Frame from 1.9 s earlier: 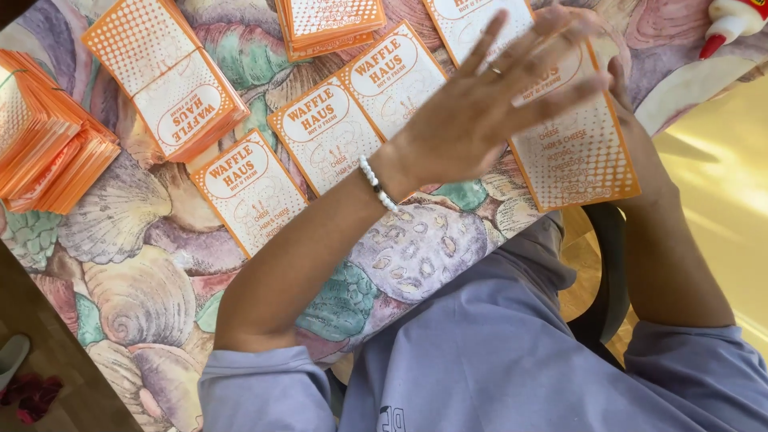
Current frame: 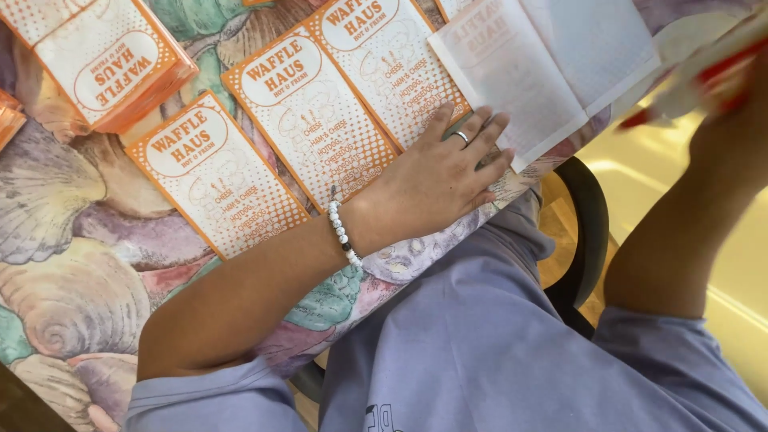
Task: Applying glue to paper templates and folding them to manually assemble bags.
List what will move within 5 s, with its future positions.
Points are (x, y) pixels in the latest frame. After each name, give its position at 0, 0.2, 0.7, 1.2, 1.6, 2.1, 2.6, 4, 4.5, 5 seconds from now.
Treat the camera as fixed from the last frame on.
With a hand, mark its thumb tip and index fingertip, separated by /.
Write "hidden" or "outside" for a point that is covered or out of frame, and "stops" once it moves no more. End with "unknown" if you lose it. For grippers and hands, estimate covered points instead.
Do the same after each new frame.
orange and white Waffle Haus paper bag template: (546, 66) (551, 68) (553, 77) (552, 82) (553, 87) (554, 88) (557, 89) (533, 67) (437, 80) (454, 89)
white glue bottle with red nozzle: (714, 72) (633, 137) (629, 150) (615, 156) (618, 156) (639, 139) (667, 110) (697, 139) (649, 122) (560, 172)
left hand: (495, 193)/(512, 151) (501, 191)/(518, 149) (508, 190)/(515, 161) (491, 179)/(513, 160) (488, 181)/(513, 160) (486, 180)/(516, 161) (485, 177)/(513, 162) (446, 112)/(474, 85) (460, 152)/(481, 127) (456, 166)/(496, 143)
right hand: (762, 61)/(737, 58) (595, 128)/(663, 114) (590, 151)/(686, 146) (578, 158)/(670, 160) (592, 148)/(665, 154) (626, 123)/(667, 132) (686, 95)/(690, 107) (723, 144)/(720, 141) (622, 128)/(661, 113) (538, 182)/(617, 177)

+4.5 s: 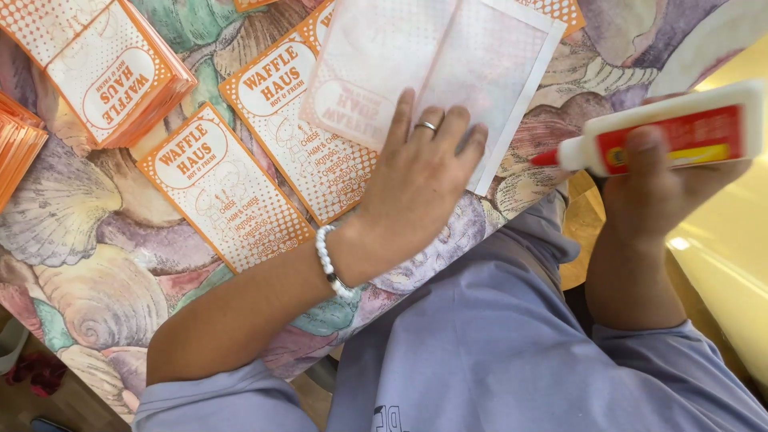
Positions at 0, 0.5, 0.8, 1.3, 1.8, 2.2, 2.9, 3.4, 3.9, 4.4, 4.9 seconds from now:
orange and white Waffle Haus paper bag template: (432, 78) (453, 85) (453, 91) (454, 91) (455, 91) (459, 92) (456, 89) (454, 84) (455, 85) (453, 86) (477, 110)
white glue bottle with red nozzle: (666, 134) (546, 188) (545, 185) (530, 198) (548, 177) (555, 173) (622, 88) (646, 77) (633, 87) (660, 65) (741, 28)
left hand: (456, 156)/(481, 128) (455, 170)/(499, 145) (468, 181)/(499, 144) (468, 181)/(499, 144) (470, 184)/(500, 145) (471, 184)/(500, 146) (468, 187)/(500, 144) (469, 186)/(500, 143) (469, 186)/(500, 145) (469, 179)/(499, 144) (465, 204)/(505, 180)
right hand: (645, 128)/(696, 109) (549, 183)/(637, 183) (556, 178)/(638, 183) (553, 184)/(634, 191) (588, 154)/(664, 162) (593, 156)/(664, 160) (695, 61)/(680, 86) (718, 51)/(692, 82) (703, 59)/(704, 62) (724, 45)/(711, 82) outside

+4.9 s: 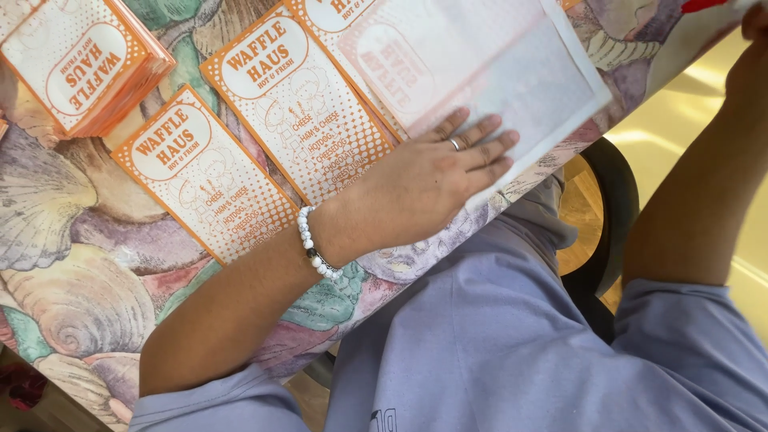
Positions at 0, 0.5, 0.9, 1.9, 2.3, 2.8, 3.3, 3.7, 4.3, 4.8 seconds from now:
orange and white Waffle Haus paper bag template: (480, 90) (498, 111) (501, 122) (528, 178) (568, 174) (531, 164) (522, 175) (527, 171) (497, 157) (418, 117)
white glue bottle with red nozzle: (738, 5) outside stops
left hand: (469, 189)/(510, 163) (480, 225)/(509, 220) (470, 219)/(504, 220) (491, 198)/(511, 164) (529, 206)/(523, 101) (451, 183)/(450, 151) (442, 181)/(445, 155) (435, 172)/(437, 150) (412, 128)/(410, 119) (376, 65)/(378, 66)
right hand: outside/(764, 54) (575, 19)/outside (544, 22)/(584, 17) (618, 194)/(653, 114) (607, 176)/outside (584, 126)/(613, 84) (592, 113)/(671, 21) (610, 117)/outside (610, 49)/outside (441, 56)/outside

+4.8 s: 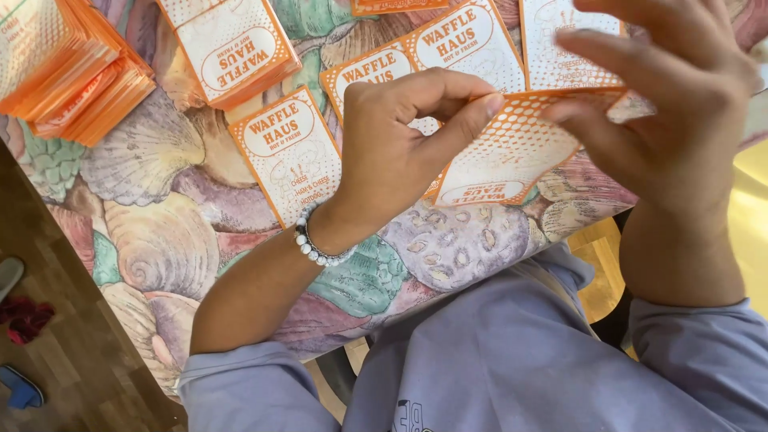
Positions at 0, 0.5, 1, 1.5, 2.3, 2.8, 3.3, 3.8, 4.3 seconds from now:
orange and white Waffle Haus paper bag template: (516, 144) (541, 107) (533, 158) (529, 145) (528, 153) (566, 198) stops
left hand: (497, 101)/(494, 101) (446, 78)/(446, 72) (459, 136)/(455, 127) (433, 128)/(428, 114) (435, 129)/(431, 121) (493, 236)/(512, 206) (491, 268)/(511, 204) stops
right hand: (540, 104)/(562, 45) (575, 188)/(640, 51) (586, 169)/(633, 43) (598, 129)/(716, 29) (625, 123)/(696, 48) (603, 137)/(603, 128) (559, 190)/(530, 176) (613, 151)/(585, 140) (600, 160)/(555, 159)

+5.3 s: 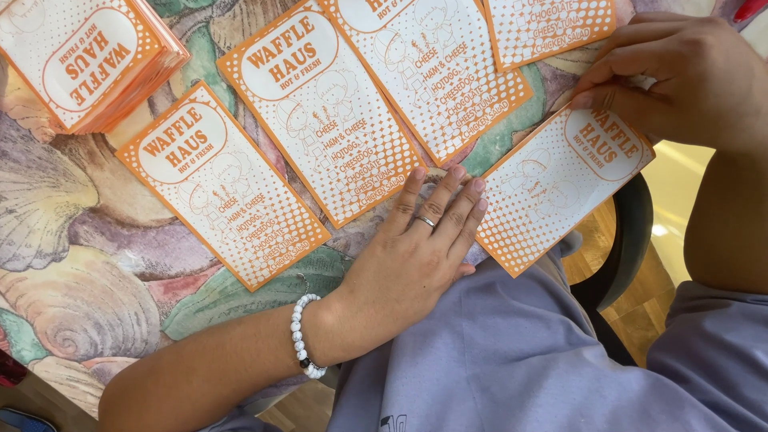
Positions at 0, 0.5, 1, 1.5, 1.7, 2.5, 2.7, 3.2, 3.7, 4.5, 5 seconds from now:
orange and white Waffle Haus paper bag template: (562, 182) (556, 184) (549, 178) (552, 176) (551, 176) (652, 209) (678, 273) (667, 289) outside outside outside
orange and white Waffle Haus paper bag template: (552, 24) (552, 24) (552, 24) (552, 24) (552, 24) (552, 24) (552, 24) (552, 24) (552, 24) outside (536, 28)
left hand: (475, 268)/(486, 195) (471, 274)/(488, 198) (471, 274)/(487, 198) (469, 275)/(489, 200) (470, 276)/(488, 200) (540, 331)/(550, 240) (586, 340)/(562, 291) (591, 368)/(555, 316) (505, 238)/(487, 213) (441, 161)/(463, 101) (419, 127)/(443, 98)
right hand: (579, 93)/(578, 95) (569, 98)/(577, 71) (587, 131)/(544, 127) (666, 66)/(615, 59) (609, 77)/(581, 86) (650, 208)/(750, 93) (714, 203)/(686, 66) (726, 182)/(624, 53) (648, 119)/outside (581, 20)/outside (506, 114)/(508, 106)

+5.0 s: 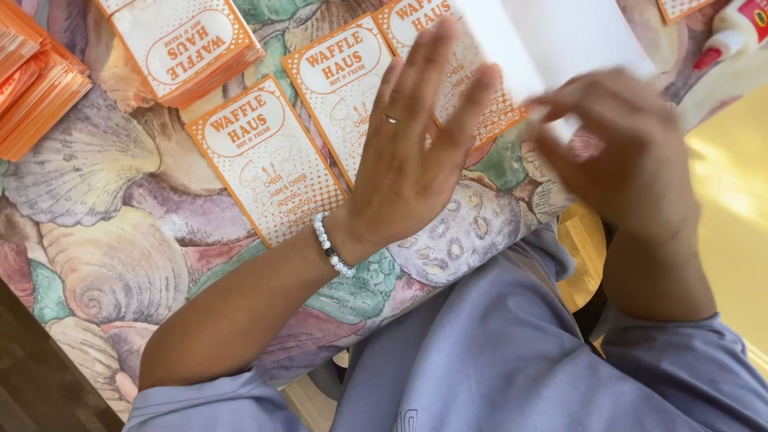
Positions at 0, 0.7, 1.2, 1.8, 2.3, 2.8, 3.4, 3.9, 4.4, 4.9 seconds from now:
white glue bottle with red nozzle: (744, 20) (744, 20) (719, 98) (694, 177) (658, 188) (654, 192) (615, 208) (630, 209) (651, 200) (679, 169)
orange and white Waffle Haus paper bag template: (554, 42) (556, 94) (564, 94) (572, 107) (577, 109) (575, 115) (569, 116) stops
left hand: (457, 116)/(490, 76) (477, 183)/(509, 155) (483, 203)/(510, 168) (495, 200)/(520, 161) (500, 213)/(528, 195) (497, 214)/(529, 196) (501, 211)/(523, 196) (500, 213)/(526, 191) stops
right hand: (525, 114)/(528, 106) (706, 88)/(694, 77) unknown

